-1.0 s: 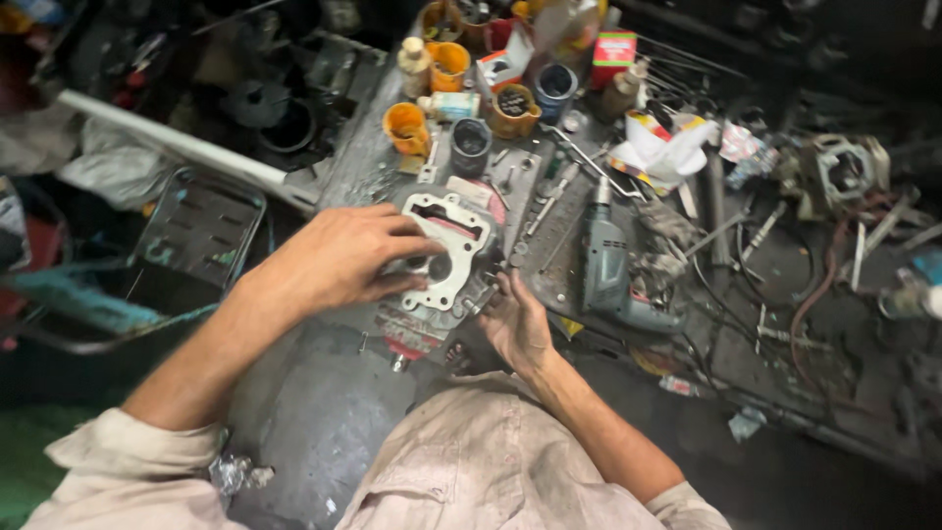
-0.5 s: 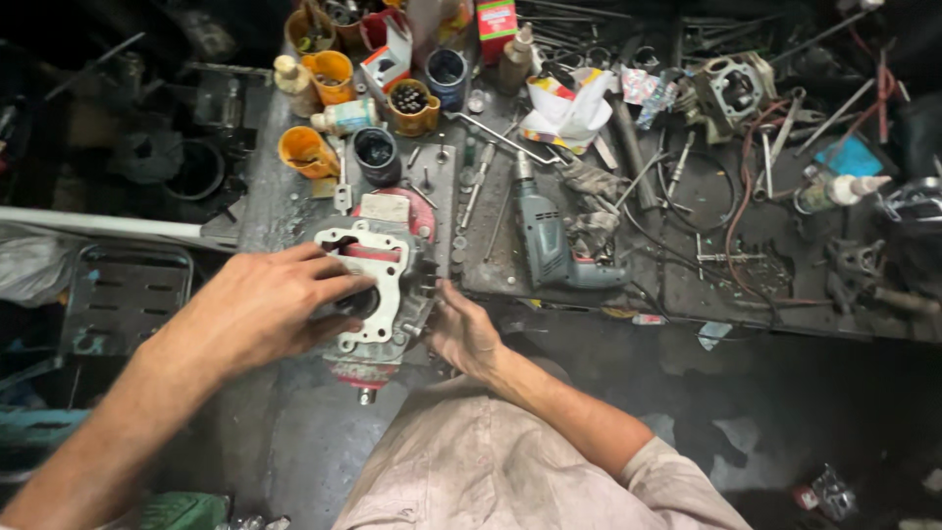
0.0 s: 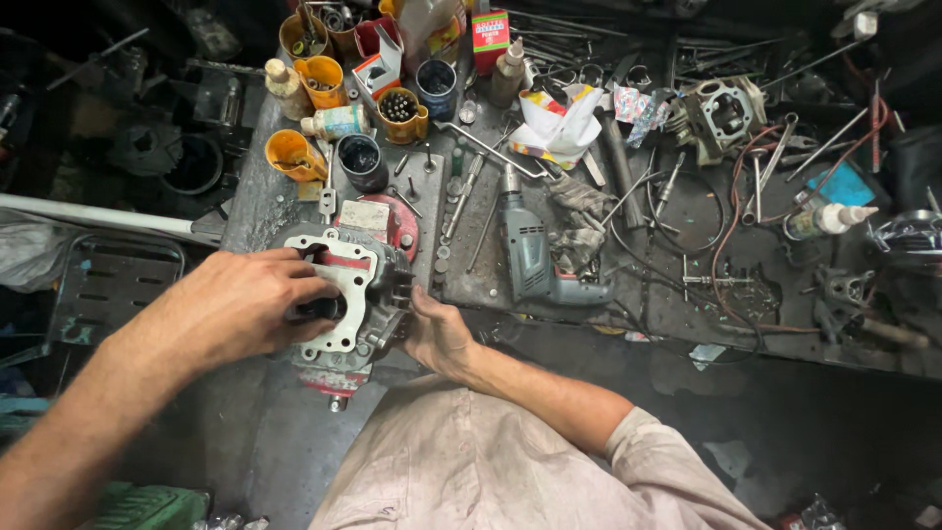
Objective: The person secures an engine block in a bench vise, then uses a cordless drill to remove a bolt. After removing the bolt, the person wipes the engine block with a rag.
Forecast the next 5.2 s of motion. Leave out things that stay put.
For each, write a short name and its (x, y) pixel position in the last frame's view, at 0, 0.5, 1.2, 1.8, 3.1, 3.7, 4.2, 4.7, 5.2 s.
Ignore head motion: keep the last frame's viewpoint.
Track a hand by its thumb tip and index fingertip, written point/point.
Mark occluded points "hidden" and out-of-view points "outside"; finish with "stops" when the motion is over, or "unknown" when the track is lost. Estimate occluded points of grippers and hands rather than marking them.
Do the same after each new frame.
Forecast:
dirty grey rag: (578, 218) (578, 218) (701, 120) (614, 154) (366, 313) (365, 323) (394, 302) (415, 282) (471, 321)
left hand: (325, 330)/(330, 287) (294, 308)/(276, 267) (569, 199)/(586, 133) (483, 309)/(498, 293) (499, 386)/(518, 369) (480, 401)/(500, 375) (469, 393)/(495, 382) (454, 431)/(477, 404) (464, 447)/(482, 403)
right hand: (417, 286)/(382, 286) (531, 254)/(533, 229) (767, 133)/(786, 102) (690, 72)/(667, 51) (374, 342)/(315, 305) (371, 335)/(334, 305) (396, 305)/(356, 302) (428, 297)/(387, 279) (451, 308)/(445, 284)

